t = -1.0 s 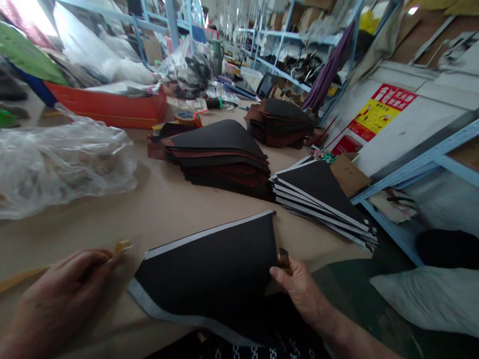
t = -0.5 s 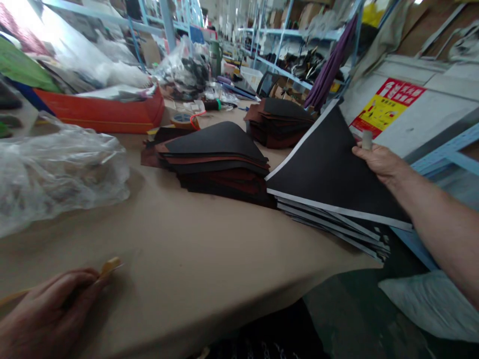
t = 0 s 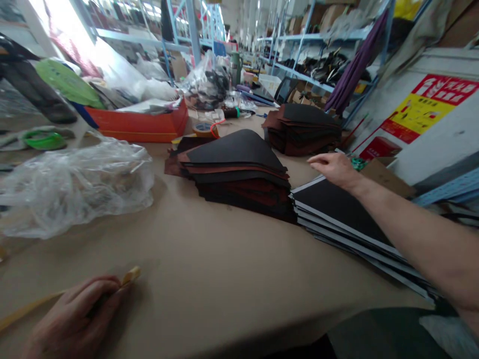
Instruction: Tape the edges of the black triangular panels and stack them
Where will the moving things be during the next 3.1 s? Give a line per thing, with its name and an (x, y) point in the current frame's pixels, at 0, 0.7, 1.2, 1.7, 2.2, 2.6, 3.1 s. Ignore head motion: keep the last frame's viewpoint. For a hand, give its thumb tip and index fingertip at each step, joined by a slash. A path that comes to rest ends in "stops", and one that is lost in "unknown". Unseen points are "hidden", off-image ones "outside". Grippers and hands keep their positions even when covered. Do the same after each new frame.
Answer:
black triangular panel: (236, 149) (230, 147) (231, 156) (230, 153) (239, 116) (229, 242) (223, 260)
long tan-backed tape strip: (130, 276) (129, 278) (23, 316) (12, 320) (16, 319) outside outside
small yellow-handled knife: hidden hidden (264, 170) (213, 178) (266, 117) (198, 308) (260, 286)
left hand: (122, 292)/(116, 294) (120, 296)/(120, 295) (126, 292)/(118, 303) (123, 293)/(116, 305) (123, 293)/(118, 302) (79, 308)/(68, 324) (209, 347)/outside
right hand: (314, 165)/(310, 162) (260, 159)/(257, 159) (261, 176)/(261, 173) (217, 178)/(219, 176) (253, 123)/(251, 130) (213, 300)/(206, 306) (243, 315)/(237, 300)

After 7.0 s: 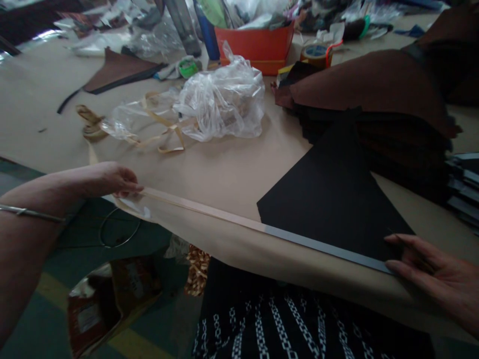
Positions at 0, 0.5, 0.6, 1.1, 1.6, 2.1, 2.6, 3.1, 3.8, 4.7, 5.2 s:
black triangular panel: (337, 199) (337, 199) (337, 199) (337, 199) (337, 199) (337, 199) (337, 199) (337, 199) (337, 199) (376, 271) (382, 272)
long tan-backed tape strip: (202, 209) (198, 208) (200, 207) (198, 198) (171, 188) (167, 196) (167, 198) (167, 199) (136, 206) (189, 200) (221, 214)
small yellow-handled knife: (400, 245) (386, 235) (349, 231) (296, 214) (285, 234) (280, 238) (276, 250) (273, 251) (329, 245) (460, 318) outside
left hand: (148, 187)/(130, 195) (138, 185)/(124, 191) (137, 186)/(124, 191) (142, 179)/(132, 181) (253, 227)/(256, 219) (248, 222)/(247, 228) (250, 220)/(248, 223) (250, 218)/(247, 221) (261, 225)/(248, 234) (302, 251)/(292, 255) (312, 264)/(308, 271)
right hand: (390, 264)/(387, 246) (379, 249)/(366, 246) (341, 242)/(328, 256) (284, 203)/(272, 209) (275, 231)/(277, 242) (271, 230)/(275, 239) (271, 237)/(263, 222) (269, 237)/(259, 219) (320, 233)/(311, 216) (445, 321)/(471, 337) (474, 325)/(478, 333)

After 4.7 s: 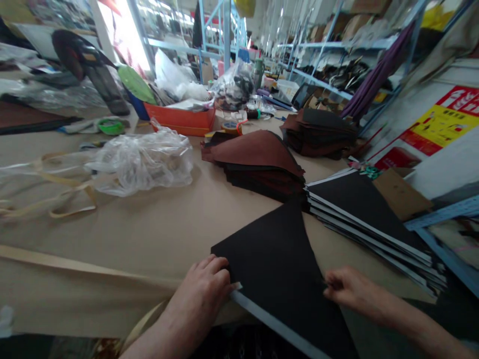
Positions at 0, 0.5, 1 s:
black triangular panel: (281, 274) (286, 271) (273, 282)
long tan-backed tape strip: (97, 271) (142, 274) hidden
small yellow-handled knife: (329, 286) (347, 281) (296, 268)
left hand: (232, 282)/(225, 291) (238, 290)/(238, 300) unknown
right hand: (325, 293)/(336, 296) (332, 287)/(337, 291) (299, 275)/(293, 269)

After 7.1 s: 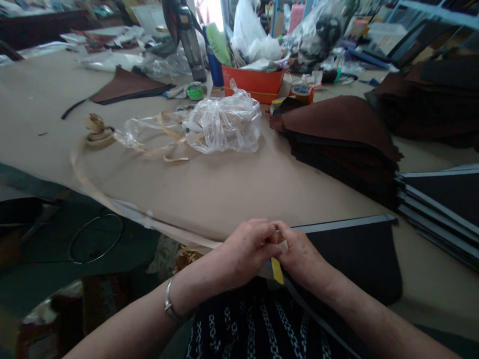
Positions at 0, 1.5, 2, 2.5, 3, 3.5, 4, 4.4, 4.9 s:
black triangular panel: (352, 261) outside outside stops
black triangular panel with brown back: (337, 120) (337, 120) (337, 120) (332, 118) (322, 115) (377, 110) (335, 170) (309, 208) (308, 200)
long tan-backed tape strip: (165, 229) hidden hidden (247, 208) (251, 208) (249, 210) (234, 227) (164, 230) (185, 231)
small yellow-handled knife: (276, 266) outside outside (397, 149) (327, 138) (320, 151) (310, 168) (300, 184) (324, 232)
right hand: (270, 248)/(263, 232) outside (389, 161)/(387, 141) (384, 145)/(380, 142) (335, 137)/(331, 136) (434, 101)/(420, 108) unknown

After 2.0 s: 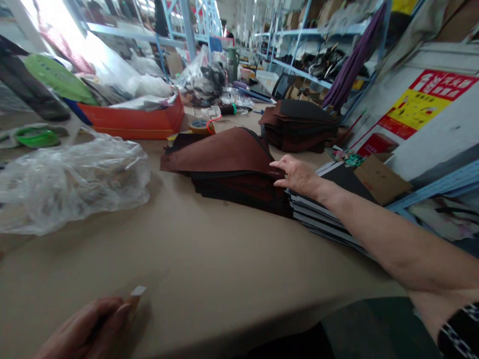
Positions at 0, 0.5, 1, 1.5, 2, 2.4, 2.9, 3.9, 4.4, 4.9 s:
black triangular panel with brown back: (225, 153) (223, 153) (212, 153) (234, 153) (219, 215) (207, 267) (211, 258) stops
long tan-backed tape strip: hidden (136, 297) (134, 301) (129, 307) outside hidden outside (211, 306) (211, 307) (207, 312)
small yellow-handled knife: (333, 173) (276, 173) (224, 173) (215, 191) (202, 216) (186, 245) (216, 304) (316, 275) (310, 277) (287, 274)
right hand: (278, 181)/(271, 165) (270, 169)/(268, 166) (229, 171)/(228, 169) (260, 147)/(261, 149) unknown

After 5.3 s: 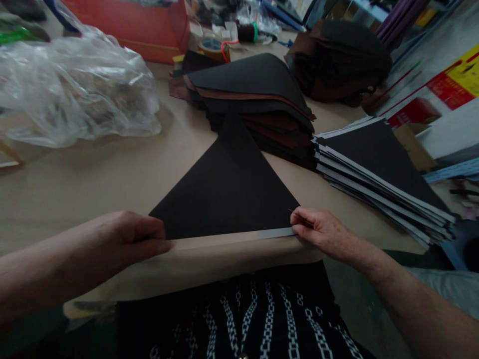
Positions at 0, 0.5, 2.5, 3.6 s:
long tan-backed tape strip: (210, 241) (181, 243) (44, 248) outside
small yellow-handled knife: (301, 217) (296, 220) (163, 235) (175, 266)
left hand: (170, 247)/(146, 263) (127, 246)/(111, 263) outside (136, 247)/(129, 254)
right hand: (298, 229)/(296, 231) (292, 230)/(291, 229) (144, 229)/(134, 240) (159, 260)/(156, 229)

